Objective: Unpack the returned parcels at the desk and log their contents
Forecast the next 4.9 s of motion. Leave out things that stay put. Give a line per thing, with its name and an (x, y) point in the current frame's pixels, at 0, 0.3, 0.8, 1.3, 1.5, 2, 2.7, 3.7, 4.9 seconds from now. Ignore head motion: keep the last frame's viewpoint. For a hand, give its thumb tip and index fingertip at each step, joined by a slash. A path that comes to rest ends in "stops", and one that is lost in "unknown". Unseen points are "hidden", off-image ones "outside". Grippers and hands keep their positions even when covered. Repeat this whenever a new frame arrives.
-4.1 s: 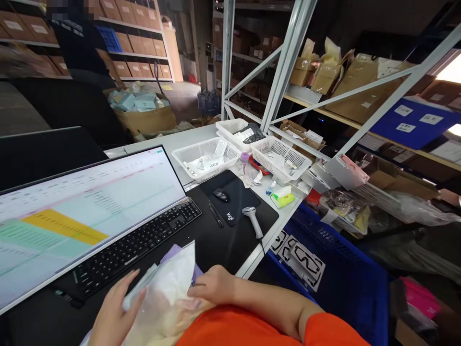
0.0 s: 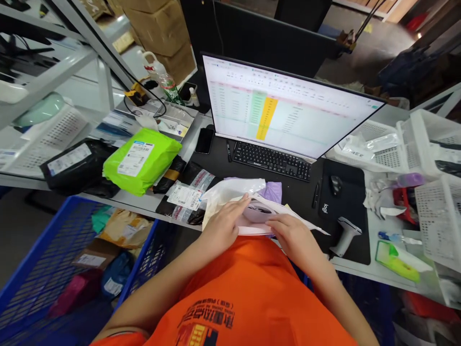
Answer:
white and pale yellow zip bag: (261, 215) (255, 232) (249, 234) (249, 226) (253, 212) (248, 213) (287, 231) (270, 206) (271, 205)
left hand: (229, 225)/(252, 197) (223, 245)/(250, 230) (205, 246)/(223, 241) (196, 229)/(210, 220) (229, 211)/(234, 204) (292, 239)/(290, 240) (229, 206)/(232, 211) (240, 206)/(236, 197) (238, 206)/(236, 200)
right hand: (279, 230)/(268, 227) (305, 247)/(305, 228) (301, 256)/(295, 253) (301, 242)/(290, 240) (299, 236)/(289, 236) (304, 246)/(296, 244) (342, 220)/(334, 222) (305, 223)/(309, 217) (310, 223)/(307, 220)

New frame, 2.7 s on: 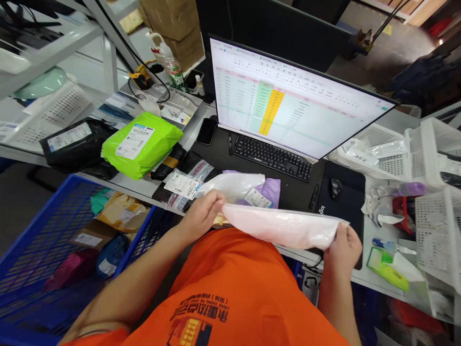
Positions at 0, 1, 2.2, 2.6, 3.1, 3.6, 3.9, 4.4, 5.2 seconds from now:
white and pale yellow zip bag: (279, 227) (266, 202) (267, 202) (268, 202) (268, 204) (291, 237) (284, 237) (281, 239) (280, 236)
white and pale yellow zip bag: (230, 186) (230, 186) (230, 186) (230, 186) (230, 186) (230, 186) (230, 186) (227, 199) (213, 166)
left hand: (223, 197)/(226, 202) (236, 200)/(233, 191) (234, 200)/(233, 194) (235, 200)/(233, 194) (246, 190)/(242, 188) unknown
right hand: (337, 222)/(329, 223) (299, 222)/(304, 217) (304, 222)/(302, 219) (303, 224)/(299, 221) (298, 233)/(292, 229) (304, 236)/(310, 212) (294, 239)/(283, 241) (297, 235)/(288, 231) (293, 233)/(285, 228)

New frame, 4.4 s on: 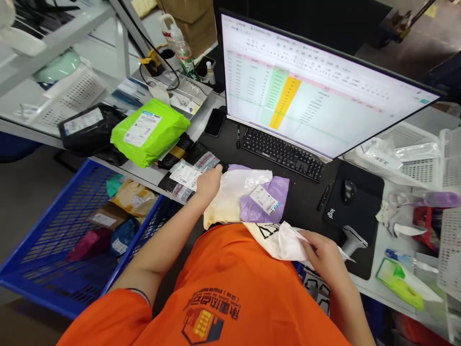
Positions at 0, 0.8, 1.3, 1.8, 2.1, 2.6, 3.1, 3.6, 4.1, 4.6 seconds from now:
white and pale yellow zip bag: (285, 241) (283, 238) (288, 211) (297, 212) (300, 213) (299, 210) (289, 204) (276, 202) (277, 209) (291, 220)
white and pale yellow zip bag: (230, 194) (217, 158) (227, 167) (234, 186) (237, 189) (231, 191) (224, 178) (215, 177) (221, 175) (221, 175)
left hand: (221, 174)/(222, 174) (187, 150)/(190, 152) (184, 153)/(183, 160) (187, 161)/(185, 165) (190, 160)/(189, 166) (191, 165)/(192, 170) (190, 164)/(192, 165) (227, 179)/(226, 169) (257, 190)/(255, 190) (260, 216)/(264, 220)
right hand: (302, 239)/(292, 233) (298, 236)/(290, 230) (267, 199)/(268, 189) (270, 218)/(272, 204) (270, 215)/(272, 205) (270, 216)/(272, 204) (274, 216)/(273, 204) (288, 181)/(290, 173) (296, 205)/(291, 205) (269, 213)/(265, 214)

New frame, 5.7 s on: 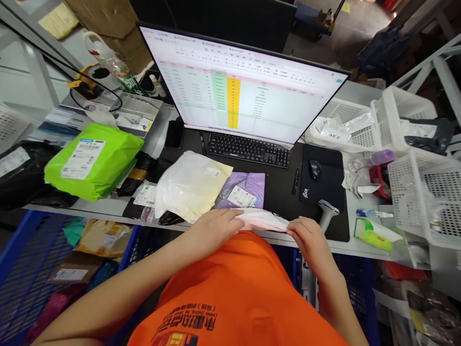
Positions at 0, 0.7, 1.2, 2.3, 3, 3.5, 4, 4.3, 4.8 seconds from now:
white and pale yellow zip bag: (258, 221) (263, 224) (259, 221) (257, 227) (260, 224) (254, 213) (252, 214) stops
left hand: (235, 228)/(241, 224) (252, 234)/(254, 230) (216, 217)/(222, 209) (228, 239)/(238, 204) (231, 239)/(244, 205) (227, 229)/(233, 193) (228, 229)/(236, 194) (226, 226)/(233, 193) (220, 231)/(238, 215)
right hand: (288, 230)/(286, 231) (288, 235)/(285, 235) (309, 234)/(308, 234) (261, 232)/(258, 232) (275, 235)/(273, 237) (269, 232)/(263, 234) (271, 228)/(268, 231) (264, 222)/(258, 223) (266, 221)/(267, 209)

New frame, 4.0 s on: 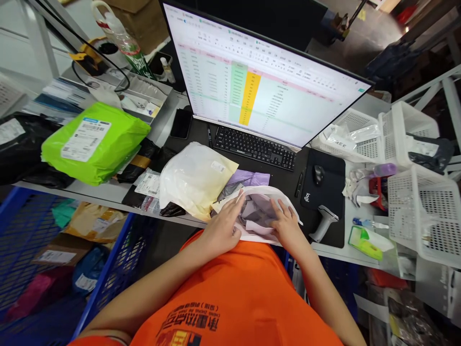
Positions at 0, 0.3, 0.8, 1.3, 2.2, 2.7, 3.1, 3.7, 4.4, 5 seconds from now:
white and pale yellow zip bag: (258, 213) (258, 210) (256, 213) (263, 213) (246, 204) (247, 207) (250, 209) (255, 207) (280, 209) (267, 198)
left hand: (234, 227)/(246, 193) (233, 224)/(242, 191) (226, 228)/(245, 214) (212, 207)/(220, 212) (287, 224)/(288, 207) (293, 226)/(291, 227) (298, 232)/(299, 231) (301, 222)/(298, 222) (244, 192)/(240, 196) (246, 199)/(241, 200)
right hand: (274, 229)/(271, 232) (271, 223)/(264, 224) (270, 222)/(272, 210) (302, 222)/(301, 220) (288, 222)/(289, 224) (301, 227)/(298, 227) (303, 231)/(303, 231) (308, 225)/(309, 223) (321, 196)/(320, 197) (298, 202)/(291, 204)

